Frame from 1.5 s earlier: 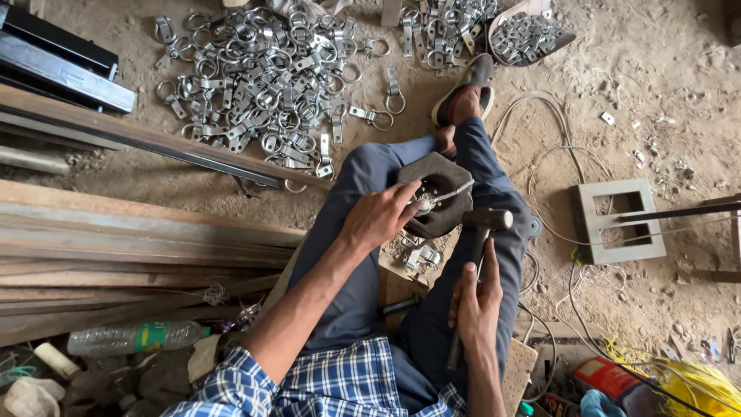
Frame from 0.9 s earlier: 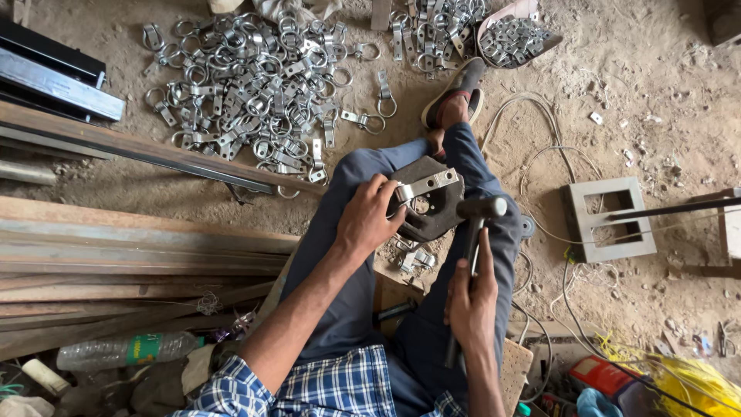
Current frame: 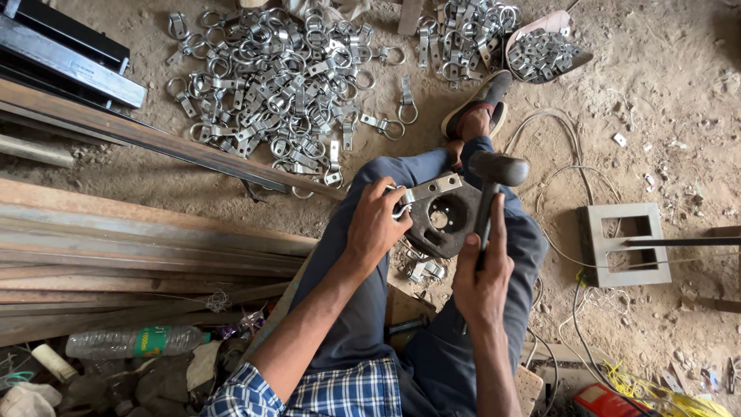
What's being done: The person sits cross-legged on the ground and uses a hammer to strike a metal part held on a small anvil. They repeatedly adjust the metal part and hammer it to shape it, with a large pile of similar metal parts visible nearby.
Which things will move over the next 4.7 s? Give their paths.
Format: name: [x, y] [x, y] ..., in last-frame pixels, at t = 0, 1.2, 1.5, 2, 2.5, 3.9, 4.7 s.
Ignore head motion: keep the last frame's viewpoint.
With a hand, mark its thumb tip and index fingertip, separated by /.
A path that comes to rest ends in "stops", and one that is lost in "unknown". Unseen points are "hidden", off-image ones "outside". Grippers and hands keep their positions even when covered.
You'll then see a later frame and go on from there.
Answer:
steel hammer: [486, 212] [465, 222] [486, 228] [484, 227] [487, 228] [469, 216] [467, 224]
metal strap with ring: [426, 190] [423, 189] [405, 195] [409, 177] [432, 176] [424, 193] [421, 180]
left hand: [407, 211]/[403, 191] [409, 210]/[399, 187] [398, 184]/[395, 187] [384, 167]/[400, 171] [407, 158]/[418, 165] [388, 175]/[390, 189] [402, 186]/[398, 171]
right hand: [474, 234]/[504, 198] [455, 238]/[473, 207] [475, 240]/[499, 213] [473, 241]/[497, 214] [475, 238]/[502, 215] [459, 239]/[483, 204] [458, 240]/[478, 209]

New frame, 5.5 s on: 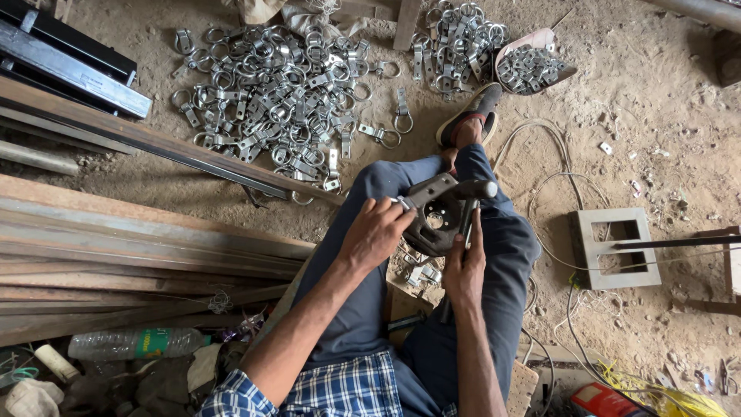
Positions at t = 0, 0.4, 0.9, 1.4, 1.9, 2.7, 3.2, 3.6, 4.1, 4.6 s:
steel hammer: [468, 222] [470, 217] [447, 213] [466, 220] [464, 235] [469, 242] stops
metal strap with ring: [424, 193] [416, 192] [414, 199] [424, 197] [421, 198] [451, 272] [461, 277] [462, 291] [443, 324] [431, 313]
left hand: [399, 222]/[410, 211] [398, 220]/[404, 215] [396, 222]/[403, 218] [408, 234]/[412, 202] [399, 212]/[399, 198] [417, 259]/[418, 248] [442, 276]/[429, 261] [447, 306]/[419, 291] [445, 331]/[426, 321] [423, 320]/[412, 328]
right hand: [460, 236]/[479, 209] [461, 236]/[481, 203] [442, 233]/[459, 199] [455, 242]/[482, 210] [454, 253]/[483, 225] [462, 281]/[472, 266] [477, 276]/[497, 273] [478, 295]/[478, 293] [483, 310]/[463, 340] [467, 295]/[453, 330]

